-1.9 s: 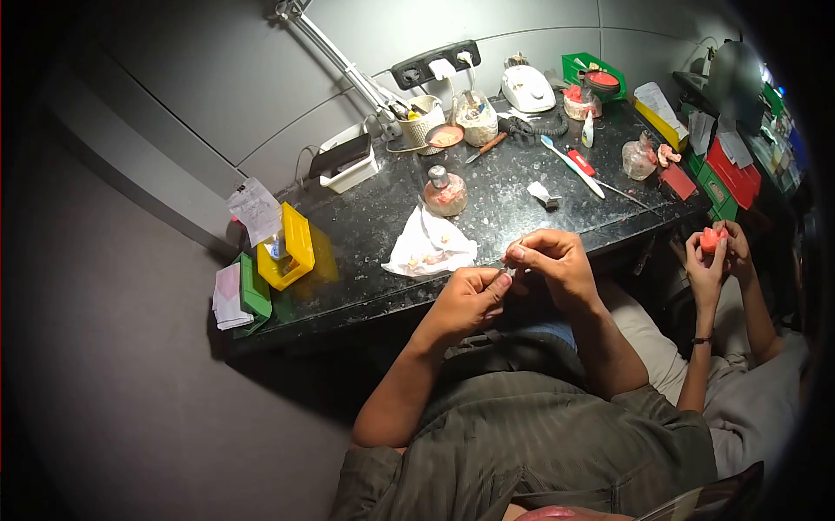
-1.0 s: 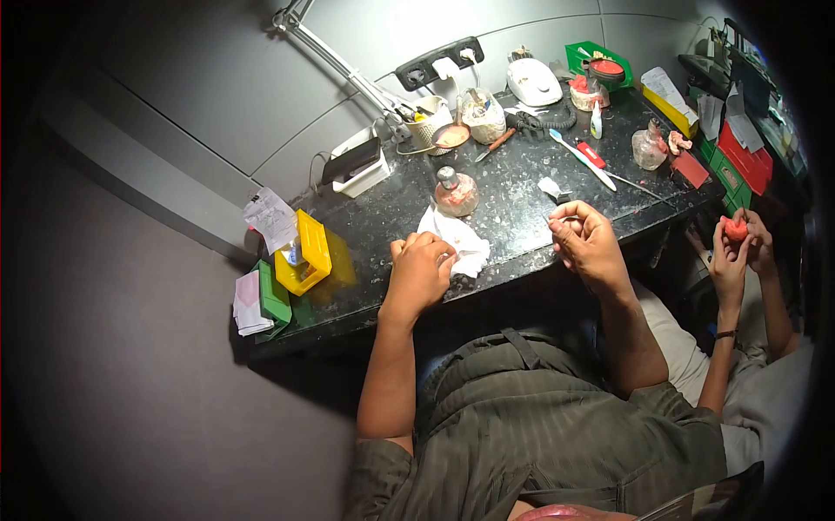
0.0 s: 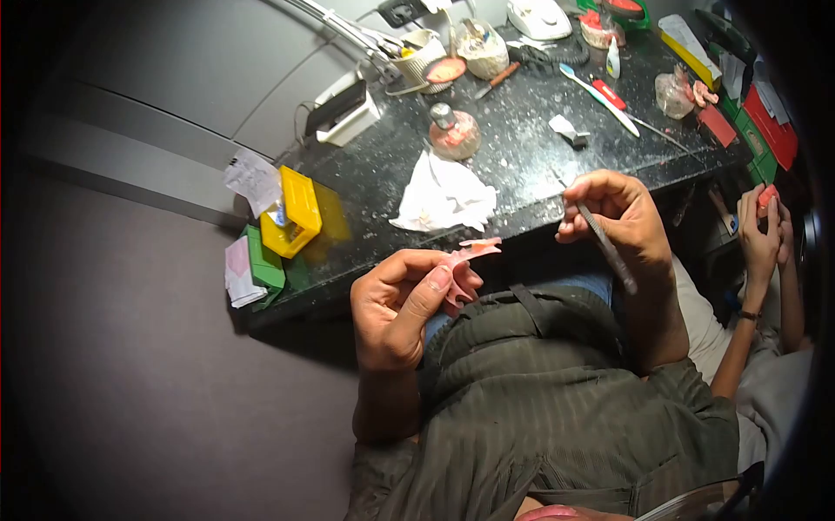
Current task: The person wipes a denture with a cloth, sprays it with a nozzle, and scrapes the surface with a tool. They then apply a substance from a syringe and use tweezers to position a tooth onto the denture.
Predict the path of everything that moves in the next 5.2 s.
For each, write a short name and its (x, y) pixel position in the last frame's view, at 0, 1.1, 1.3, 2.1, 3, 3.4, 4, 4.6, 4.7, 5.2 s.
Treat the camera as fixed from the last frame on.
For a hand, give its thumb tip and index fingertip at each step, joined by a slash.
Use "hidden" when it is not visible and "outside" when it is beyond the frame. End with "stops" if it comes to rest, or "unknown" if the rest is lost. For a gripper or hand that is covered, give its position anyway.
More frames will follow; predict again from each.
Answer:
metal scalpel: (595, 229) (560, 265) (563, 265) (566, 260) (567, 261) (567, 262) (568, 254) stops
pink partial denture: (465, 264) (490, 299) (492, 296) (494, 288) (502, 294) (502, 296) (509, 289) (508, 283) stops
left hand: (439, 268)/(455, 257) (472, 299)/(482, 292) (479, 307)/(486, 291) (474, 302)/(486, 285) (474, 296)/(491, 282) (478, 295)/(491, 284) (489, 302)/(498, 279) (488, 302)/(494, 281) (488, 302)/(493, 280) (487, 304)/(504, 279)
right hand: (579, 216)/(567, 188) (531, 277)/(525, 259) (532, 274)/(526, 256) (537, 266)/(530, 245) (532, 281)/(529, 249) (530, 289)/(533, 256) (537, 268)/(531, 240) (539, 254)/(528, 233) stops

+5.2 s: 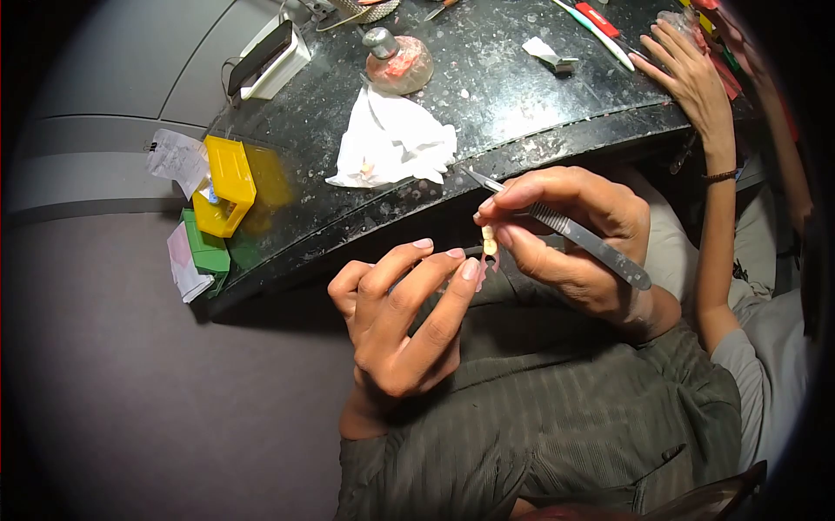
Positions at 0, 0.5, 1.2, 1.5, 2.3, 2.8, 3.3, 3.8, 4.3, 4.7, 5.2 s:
metal scalpel: (558, 223) (557, 220) (547, 244) (549, 251) (555, 270) (558, 276) (555, 284) (554, 288) (550, 283) (551, 278) (553, 266)
pink partial denture: (485, 257) (482, 254) (476, 285) (478, 288) (489, 299) (491, 304) (487, 308) (486, 311) (481, 301) (480, 307) (475, 298)
left hand: (453, 291)/(473, 260) (455, 286)/(465, 260) (439, 295)/(440, 270) (444, 295)/(441, 268) (490, 305)/(477, 305) (493, 301)/(486, 312) (495, 311)/(502, 306) (478, 317)/(496, 316) (479, 310)/(476, 303) (461, 314)/(453, 281) (442, 290)/(453, 262)
right hand: (514, 224)/(502, 194) (512, 228)/(498, 194) (497, 284)/(499, 244) (499, 287)/(500, 250) (506, 297)/(503, 266) (512, 299)/(510, 273) (511, 306)/(505, 278) (512, 311)/(509, 283) (499, 314)/(495, 275) (497, 307)/(493, 265) (500, 290)/(500, 245)

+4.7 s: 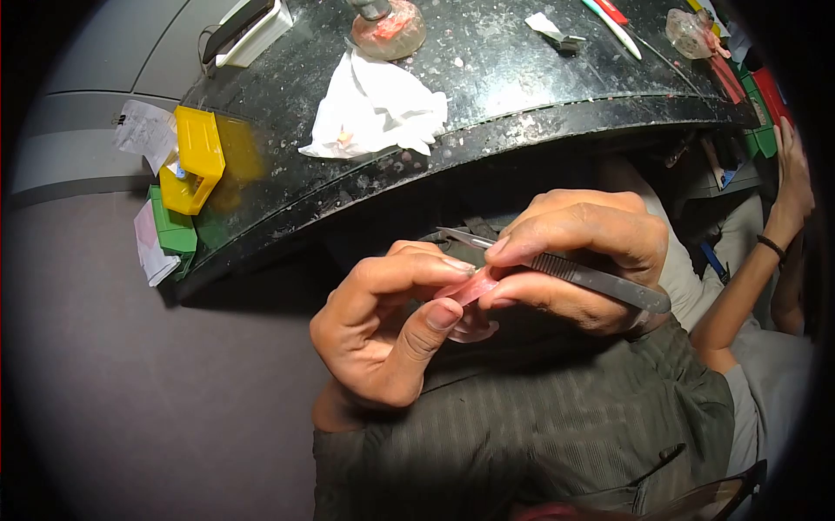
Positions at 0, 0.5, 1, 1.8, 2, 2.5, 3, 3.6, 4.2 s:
metal scalpel: (555, 266) (557, 252) (581, 218) (523, 87) (476, 84) stops
pink partial denture: (468, 294) (463, 284) (449, 248) hidden hidden hidden (361, 109) stops
left hand: (455, 305)/(446, 265) (433, 276)/(445, 243) (431, 274)/(426, 224) (359, 120)/(379, 98) (361, 116)/(382, 91) (350, 107)/(366, 82) (294, 94)/(295, 62) (277, 81)/(268, 47) (263, 71)/(255, 43)
right hand: (497, 298)/(496, 249) (501, 278)/(505, 225) (549, 236)/(527, 178) (522, 100)/(569, 101) (484, 100)/(530, 83) outside unknown

